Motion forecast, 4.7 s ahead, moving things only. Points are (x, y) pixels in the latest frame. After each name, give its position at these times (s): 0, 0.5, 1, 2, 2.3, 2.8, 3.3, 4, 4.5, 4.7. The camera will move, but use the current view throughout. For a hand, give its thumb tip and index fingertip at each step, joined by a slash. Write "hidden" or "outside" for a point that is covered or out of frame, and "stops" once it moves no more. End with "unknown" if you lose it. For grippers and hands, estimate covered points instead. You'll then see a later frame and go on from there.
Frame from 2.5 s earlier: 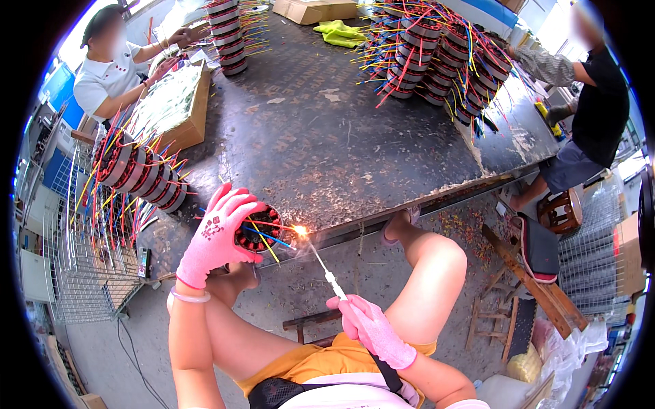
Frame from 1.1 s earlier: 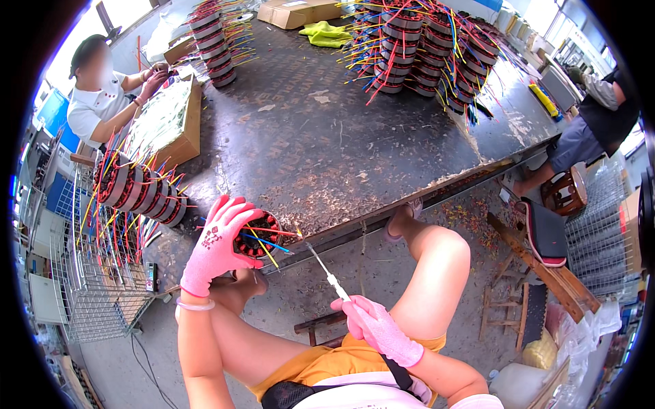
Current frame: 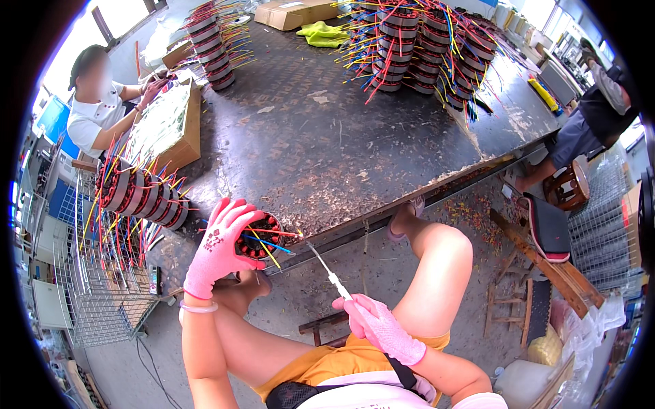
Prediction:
small gas torch with thin metal nozzle: (341, 289) (340, 289) (340, 289) (356, 281) (383, 256) (399, 238) (396, 237) (376, 254) (350, 274) (348, 288)
round motor stator with colored wires: (256, 236) (256, 236) (255, 235) (252, 221) (248, 169) (247, 138) stops
round motor stator with colored wires: (112, 184) (112, 184) (112, 184) (112, 184) (112, 184) (112, 184) (110, 177) (175, 197) (241, 228) (247, 229)
right hand: (347, 303)/(336, 308) (348, 303)/(335, 308) (348, 302)/(335, 307) (364, 293)/(350, 298) (391, 271)/(374, 274) (407, 249)/(387, 253) (399, 252)/(384, 252) (381, 271)/(363, 267) (356, 291)/(345, 290) (354, 305)/(344, 303)

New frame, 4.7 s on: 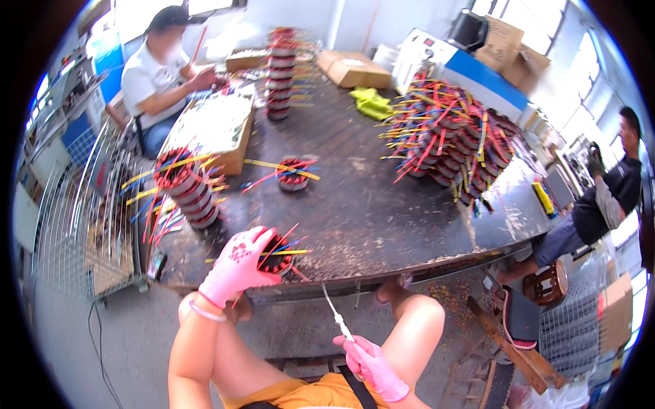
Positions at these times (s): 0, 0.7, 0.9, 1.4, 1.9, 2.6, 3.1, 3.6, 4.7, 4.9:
small gas torch with thin metal nozzle: (344, 329) (333, 331) stops
right hand: (347, 344)/(336, 342) (337, 343)/(326, 342) stops

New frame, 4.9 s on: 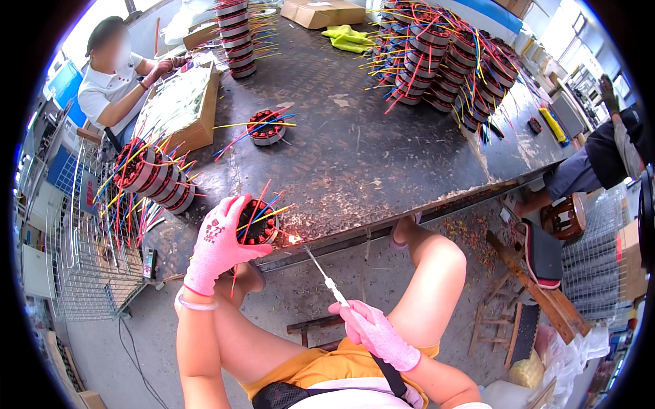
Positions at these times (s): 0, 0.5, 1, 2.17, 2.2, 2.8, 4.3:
left hand: (266, 250)/(248, 196) (266, 250)/(248, 196) (266, 249)/(248, 195) (258, 255)/(263, 204) stops

